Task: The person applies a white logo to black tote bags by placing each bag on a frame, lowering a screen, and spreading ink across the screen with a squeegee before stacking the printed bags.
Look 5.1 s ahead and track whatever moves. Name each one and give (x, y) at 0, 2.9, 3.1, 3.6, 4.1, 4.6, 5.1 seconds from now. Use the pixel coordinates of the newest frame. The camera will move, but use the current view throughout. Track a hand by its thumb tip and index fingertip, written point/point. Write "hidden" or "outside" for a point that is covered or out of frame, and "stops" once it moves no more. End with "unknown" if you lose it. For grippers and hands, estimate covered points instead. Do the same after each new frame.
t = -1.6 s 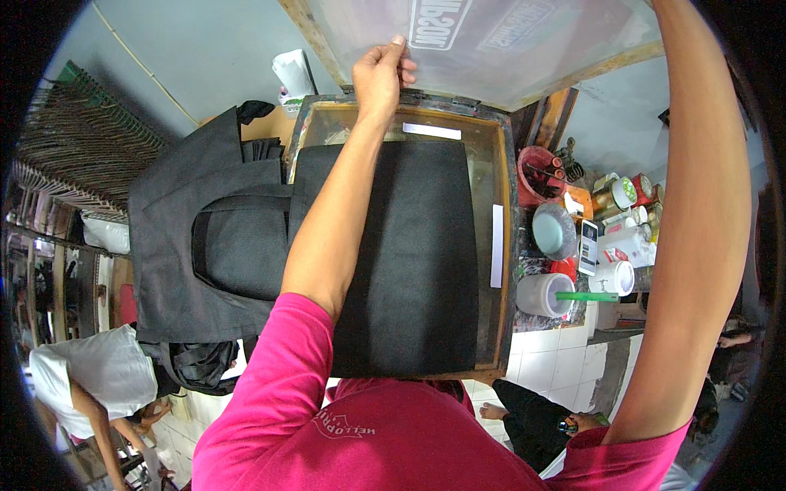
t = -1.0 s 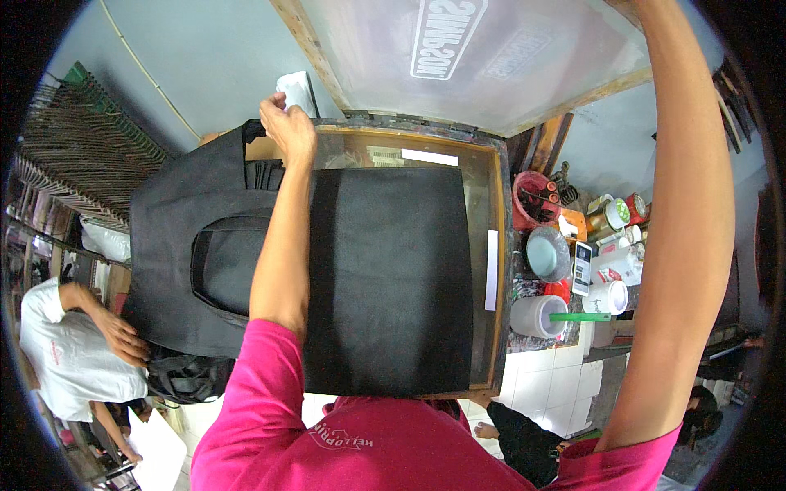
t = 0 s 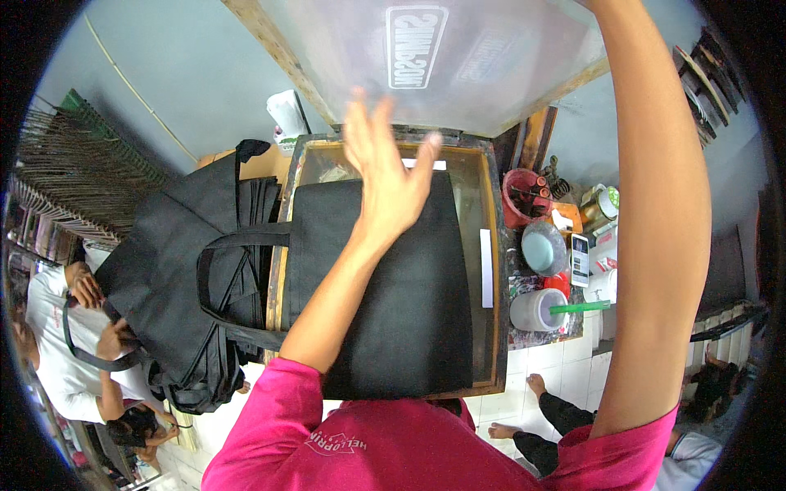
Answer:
red-framed printing screen: (436, 43) hidden hidden (410, 252) stops
wooden squeegee: hidden hidden hidden (391, 310) (410, 310) (388, 160) (381, 188)
black tote bag: (378, 285) (389, 275) (295, 274) stops
left hand: (434, 141)/(386, 95) (480, 205)/(442, 156) (399, 187)/(412, 165) (365, 365)/(376, 363) (364, 374)/(377, 365) (360, 354)/(376, 353) (366, 196)/(360, 183)

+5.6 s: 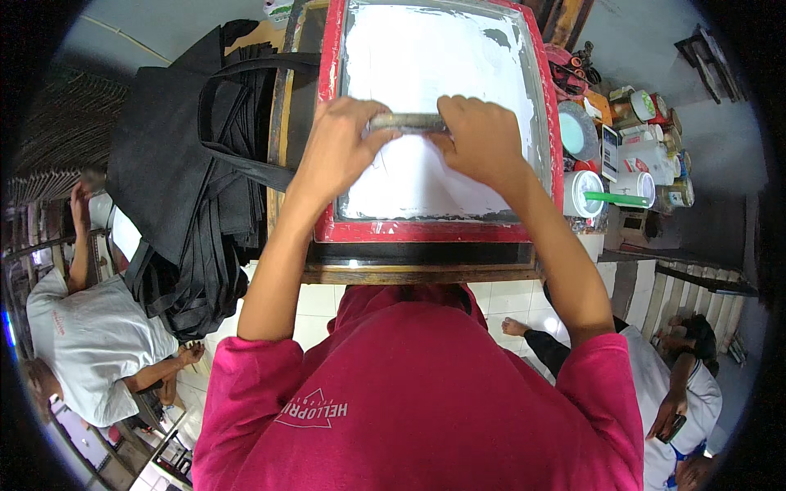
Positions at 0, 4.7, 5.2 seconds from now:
black tote bag: (162, 157) (418, 150) (416, 146)
left hand: (395, 134)/(383, 113) (504, 95)/(464, 34) (502, 92)/(465, 33)

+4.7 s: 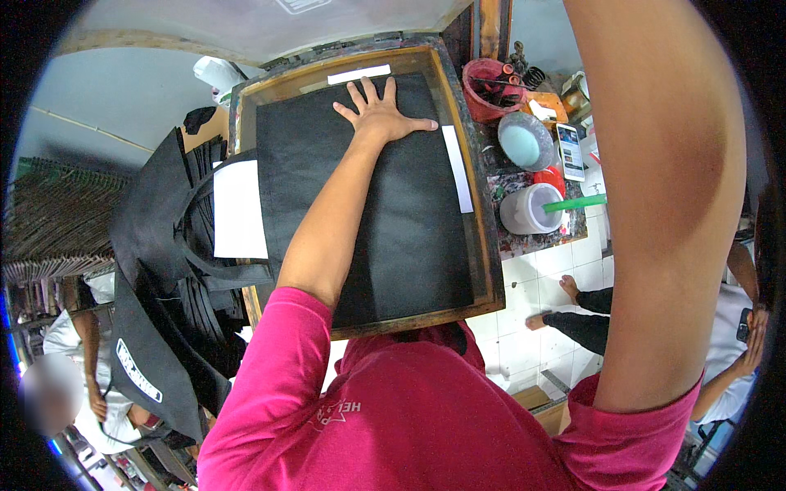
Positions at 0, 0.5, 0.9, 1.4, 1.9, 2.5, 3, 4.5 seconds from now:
wooden squeegee: hidden hidden hidden (352, 254) (334, 277) (333, 77) (317, 100) (354, 287)
black tote bag: (366, 206) (365, 202) (352, 314) stops
left hand: (436, 130)/(387, 80) (434, 128)/(389, 77) (413, 89)/(373, 52) (330, 305)/(345, 303) (337, 313)/(348, 303) (329, 315)/(352, 307) (300, 111)/(294, 98) (323, 312)/(249, 275)

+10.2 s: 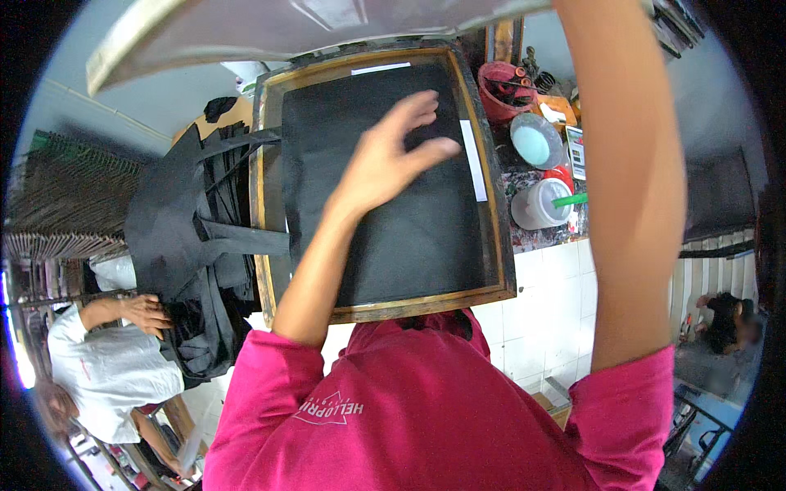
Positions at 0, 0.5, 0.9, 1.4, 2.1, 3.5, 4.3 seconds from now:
red-framed printing screen: (332, 15) (392, 155) stops
left hand: (452, 152)/(429, 96) (353, 296)/(370, 283) (315, 219)/(316, 177) (344, 212)/(371, 175) (282, 241)/(274, 201) (329, 212)/(342, 169) (286, 240)/(287, 202)
right hand: outside (419, 254)/(412, 230) (412, 267)/(405, 253) (408, 272)/(405, 258) (414, 273)/(405, 256) (408, 269)/(404, 259) unknown

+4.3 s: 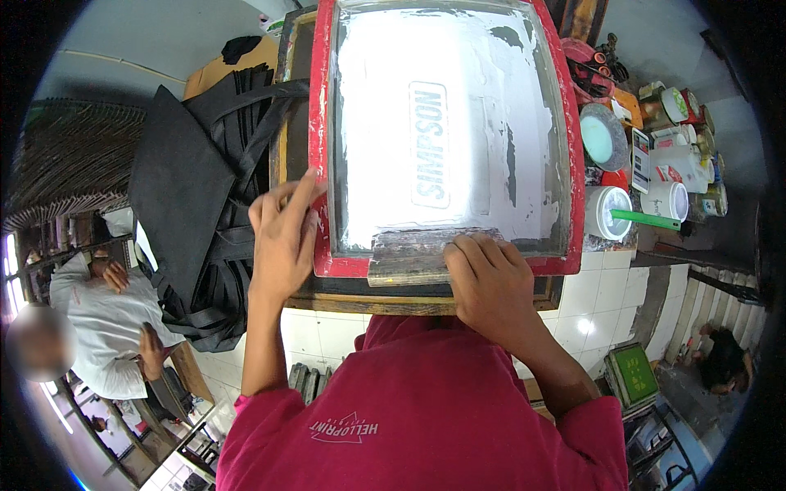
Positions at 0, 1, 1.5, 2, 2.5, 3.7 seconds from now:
left hand: (313, 217)/(317, 172) (393, 190)/(435, 157) (399, 178)/(433, 139) (409, 167)/(439, 136) (410, 157)/(437, 118) (394, 107)/(412, 73)

